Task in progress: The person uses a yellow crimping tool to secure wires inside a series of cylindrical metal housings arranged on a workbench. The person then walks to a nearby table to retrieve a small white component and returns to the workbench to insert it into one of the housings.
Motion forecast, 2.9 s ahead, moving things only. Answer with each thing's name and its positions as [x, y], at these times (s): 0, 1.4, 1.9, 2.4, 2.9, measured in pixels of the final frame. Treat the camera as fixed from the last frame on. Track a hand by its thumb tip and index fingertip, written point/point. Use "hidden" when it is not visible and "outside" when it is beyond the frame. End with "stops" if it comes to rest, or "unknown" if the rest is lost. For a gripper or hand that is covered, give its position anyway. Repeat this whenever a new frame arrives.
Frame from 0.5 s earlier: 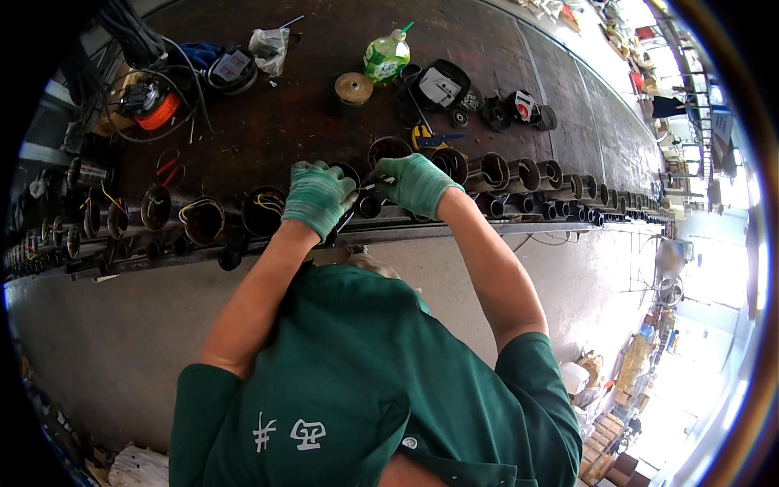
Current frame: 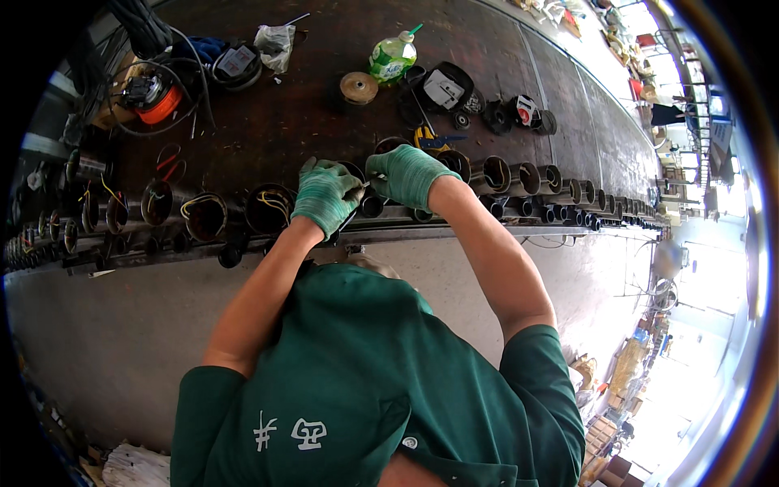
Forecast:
small white tube: [368, 183] [336, 158] [334, 160] [329, 160] [327, 161]
left hand: [357, 191]/[356, 184] [342, 173]/[338, 152] [342, 174]/[337, 169] [338, 172]/[337, 173] [337, 165]/[333, 165]
right hand: [377, 184]/[372, 175] [346, 203]/[346, 189] [349, 210]/[344, 199] [355, 193]/[356, 182] [351, 191]/[355, 183]

